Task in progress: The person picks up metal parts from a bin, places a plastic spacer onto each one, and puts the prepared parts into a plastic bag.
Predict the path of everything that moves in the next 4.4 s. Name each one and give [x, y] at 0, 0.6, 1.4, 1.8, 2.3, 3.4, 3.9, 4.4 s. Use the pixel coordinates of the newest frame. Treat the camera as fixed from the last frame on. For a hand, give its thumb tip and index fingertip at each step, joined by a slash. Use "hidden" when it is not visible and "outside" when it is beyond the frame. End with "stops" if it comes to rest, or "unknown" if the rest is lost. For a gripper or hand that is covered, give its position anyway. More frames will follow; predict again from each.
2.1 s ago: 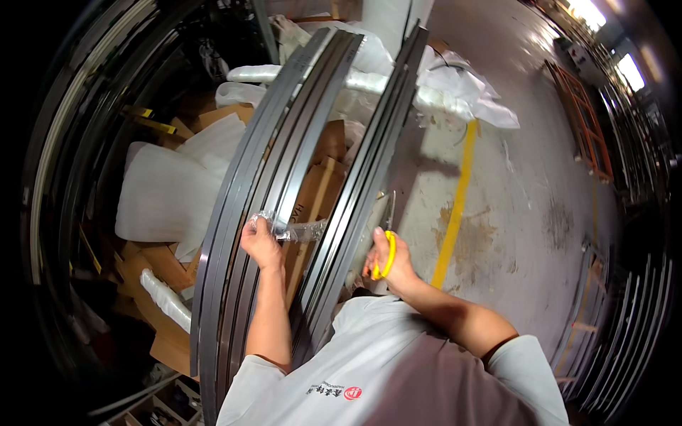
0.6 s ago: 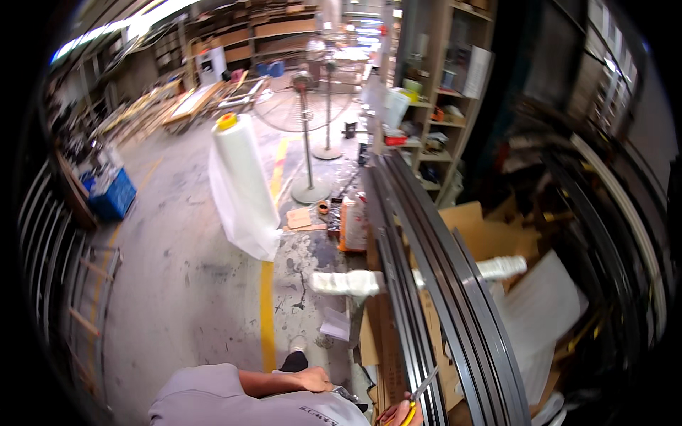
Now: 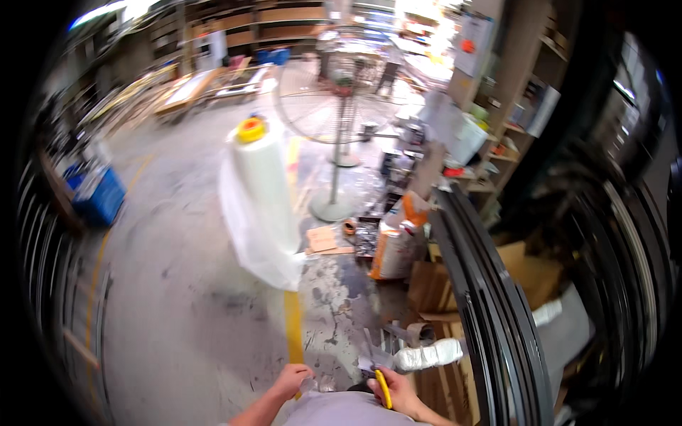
yellow-handled scissors: [378, 376] [309, 267] [477, 145] [477, 123] [482, 125] hidden hidden hidden
left hand: [311, 375]/[315, 379] [277, 303]/[275, 306] [283, 233]/[285, 236] [307, 211]/[304, 216] [304, 222]/[301, 226] [377, 314]/[390, 327] outside outside
right hand: [370, 382]/[373, 377] [303, 255]/[306, 257] [475, 155]/[482, 147] [482, 130]/[481, 125] [491, 125]/[491, 122] [351, 308]/[377, 316] outside outside

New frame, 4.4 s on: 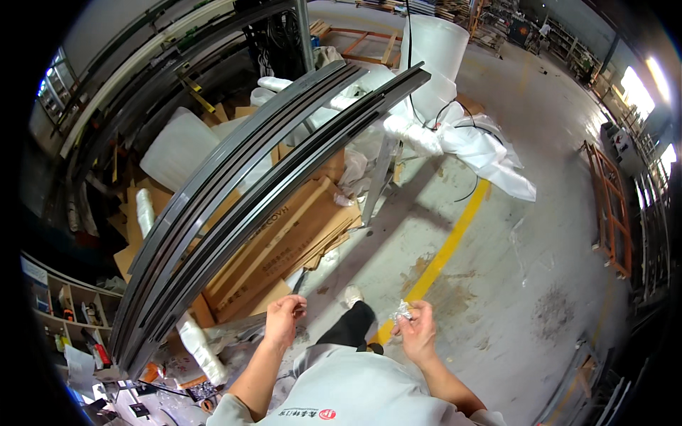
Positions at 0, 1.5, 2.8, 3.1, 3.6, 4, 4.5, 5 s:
clear plastic wrap scrap: [403, 312] [225, 305] hidden hidden hidden hidden hidden hidden
bundle of gray grooved metal profiles: [256, 213] [279, 259] [308, 286] [313, 281] [291, 294] [295, 297] [311, 297] [311, 297]
long thin dark metal strip: hidden hidden [292, 318] [292, 318] [292, 318] [292, 318] [301, 325] [299, 264]
left hand: [294, 300]/[303, 302] [210, 284]/[209, 296] [265, 323]/[270, 323] [274, 311]/[280, 313] [257, 339]/[268, 334] [193, 395]/[198, 393] [169, 390]/[172, 388] [156, 388]/[157, 383]
right hand: [402, 318]/[407, 308] [328, 168]/[321, 149] [371, 182]/[355, 165] [374, 178]/[357, 165] [298, 252]/[281, 245] [306, 249]/[294, 238] [300, 247]/[286, 228] [252, 220]/[245, 213]

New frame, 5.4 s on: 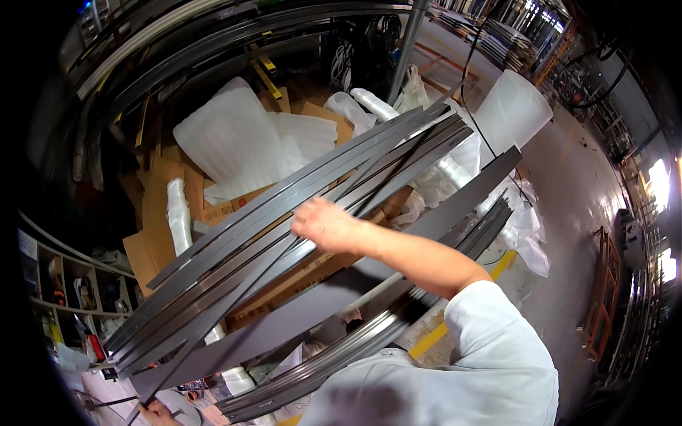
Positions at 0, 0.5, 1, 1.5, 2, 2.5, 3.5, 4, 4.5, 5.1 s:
bundle of gray grooved metal profiles: [368, 339] [368, 339] [368, 339] [368, 339] [329, 356] [335, 353] [321, 368] [342, 360] stops
long thin dark metal strip: [293, 240] [284, 245] [244, 189] [236, 192] [222, 194] stops
thin shiny silver metal strips: hidden hidden hidden hidden hidden [279, 381] [276, 382] [321, 352] [302, 273] [296, 284]
left hand: [135, 400]/[135, 394] [133, 417]/[131, 412] [210, 388]/[209, 381] outside [215, 405]/[222, 405] [229, 400]/[234, 397] [224, 408]/[229, 410] [162, 417]/[169, 423] [159, 399]/[161, 395] [248, 413]/[252, 410]
right hand: [312, 235]/[304, 232] [247, 303]/[249, 298] [259, 183]/[255, 178] [264, 176]/[255, 168] [365, 358]/[345, 346] [351, 363]/[344, 349] [309, 390]/[293, 381] [355, 347]/[353, 345] [330, 264]/[325, 259] [345, 258]/[341, 254]

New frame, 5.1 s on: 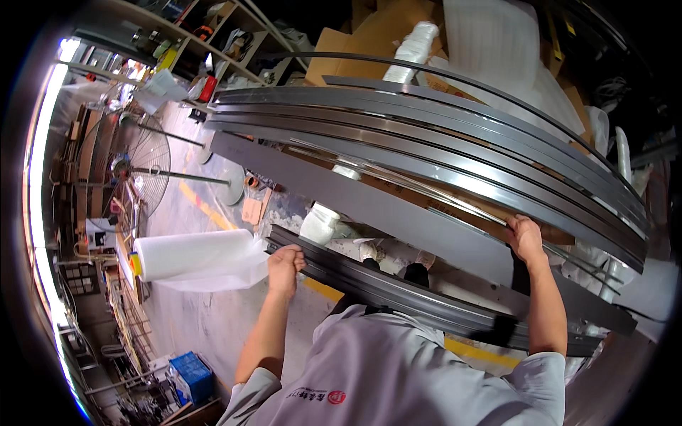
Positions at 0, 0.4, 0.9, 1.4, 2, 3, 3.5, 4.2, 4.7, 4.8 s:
wide flat gray metal panel: [410, 222] [410, 222] [410, 222] [410, 222] [410, 222] [410, 222] [410, 222] [450, 239] [414, 217] [412, 214]
bundle of gray grooved metal profiles: [416, 300] [416, 300] [390, 289] [412, 293] [480, 332] [428, 309] [446, 307] [420, 322] [368, 330] [368, 331]
thin shiny silver metal strips: [448, 200] [445, 197] [463, 189] stops
left hand: [293, 248]/[299, 250] [328, 257]/[334, 257] [333, 276]/[337, 282] [319, 256]/[329, 269] [363, 274]/[369, 261] [391, 280]/[393, 274] [380, 288]/[384, 276] [397, 297]/[397, 284] [405, 306]/[402, 298] [408, 303]/[404, 296]
right hand: [508, 233]/[509, 227] [505, 234]/[511, 223] [451, 331]/[473, 297] [447, 315]/[460, 287] [459, 311]/[463, 297] [484, 315]/[487, 307] [457, 325]/[478, 309] [495, 263]/[491, 243] [529, 255]/[510, 233] [531, 247]/[509, 231]

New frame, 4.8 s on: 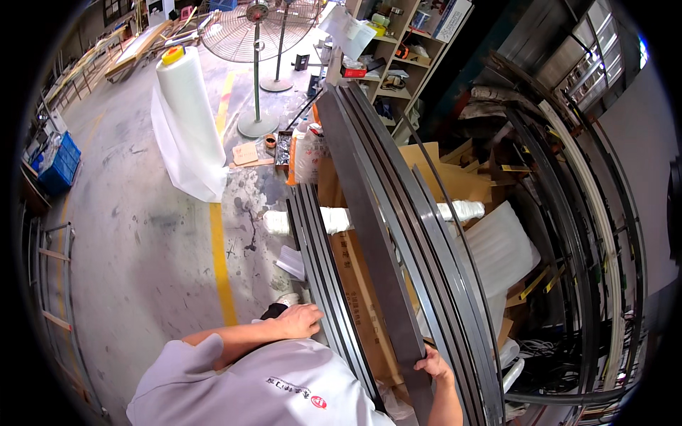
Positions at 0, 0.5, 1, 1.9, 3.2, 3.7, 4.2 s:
wide flat gray metal panel: [386, 277] [389, 277] [424, 314] hidden [412, 318] [376, 334] [383, 335]
bundle of gray grooved metal profiles: [332, 304] [332, 303] [333, 356] stops
left hand: [315, 326]/[316, 320] [325, 323]/[329, 316] [352, 306]/[357, 307] [421, 352]/[424, 360] [435, 311]/[432, 314] [351, 213]/[353, 223] [350, 203]/[351, 214]
right hand: [418, 367]/[410, 347] [409, 351]/[413, 346] [449, 355]/[467, 356] unknown

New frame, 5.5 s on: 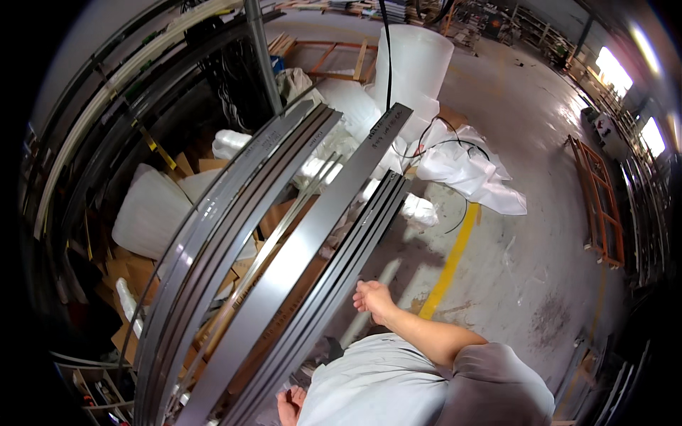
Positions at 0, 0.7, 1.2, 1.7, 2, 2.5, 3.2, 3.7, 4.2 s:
wide flat gray metal panel: [279, 275] [279, 275] [279, 275] [321, 260] [325, 260] [327, 259] [326, 256] [326, 256] [319, 281]
bundle of gray grooved metal profiles: [320, 304] [339, 297] [350, 290] stops
left hand: [284, 390]/[293, 392] [290, 376]/[290, 371] [306, 348]/[316, 348] [296, 229]/[296, 238] [299, 228]/[301, 239] [298, 230]/[299, 242] [295, 233]/[296, 246] [297, 231]/[298, 243] [299, 228]/[300, 240]
right hand: [359, 283]/[357, 291] [376, 235]/[379, 241] [394, 186]/[394, 183] [385, 160]/[375, 145] [390, 152]/[381, 139] [396, 144]/[386, 132] [402, 125]/[398, 115] [405, 122]/[404, 113] [394, 166]/[383, 152]

